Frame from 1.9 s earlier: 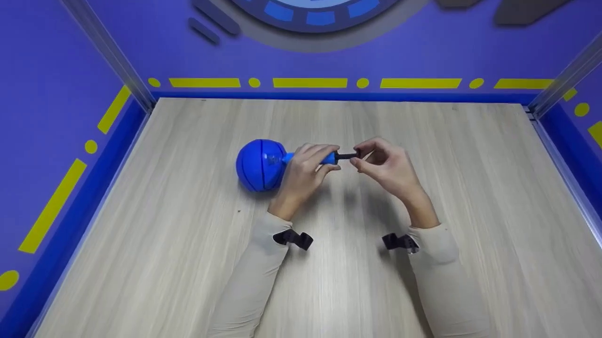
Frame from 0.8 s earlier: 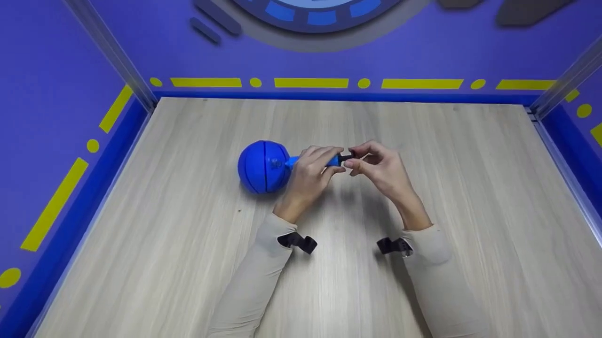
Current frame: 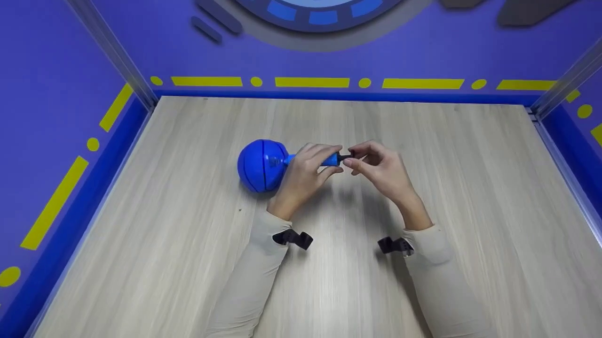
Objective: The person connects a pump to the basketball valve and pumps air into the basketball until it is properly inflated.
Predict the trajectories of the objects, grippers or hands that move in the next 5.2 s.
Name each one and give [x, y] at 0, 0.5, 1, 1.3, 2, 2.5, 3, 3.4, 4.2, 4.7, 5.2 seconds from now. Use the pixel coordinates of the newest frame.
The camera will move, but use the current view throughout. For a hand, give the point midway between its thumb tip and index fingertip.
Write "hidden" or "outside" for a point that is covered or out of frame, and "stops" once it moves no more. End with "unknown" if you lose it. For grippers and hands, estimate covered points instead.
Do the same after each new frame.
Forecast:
left hand: [345, 162] [342, 160] [331, 158] [321, 159] [302, 166] stops
right hand: [351, 162] [354, 159] [355, 158] [357, 158] [359, 156] [359, 158] [345, 164] [337, 170] stops

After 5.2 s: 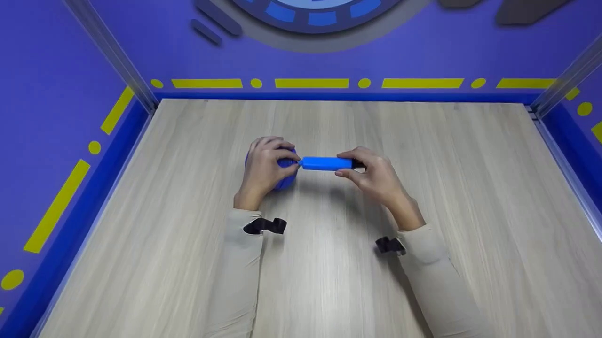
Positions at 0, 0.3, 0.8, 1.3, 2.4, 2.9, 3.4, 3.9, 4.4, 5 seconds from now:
blue hand pump: [330, 163] [331, 163] [332, 163] [333, 163] [352, 155] [380, 141] [396, 140] [404, 146] [405, 151] [406, 154]
right hand: [340, 169] [341, 169] [342, 169] [343, 169] [361, 161] [389, 147] [405, 146] [414, 153] [415, 158] [415, 161]

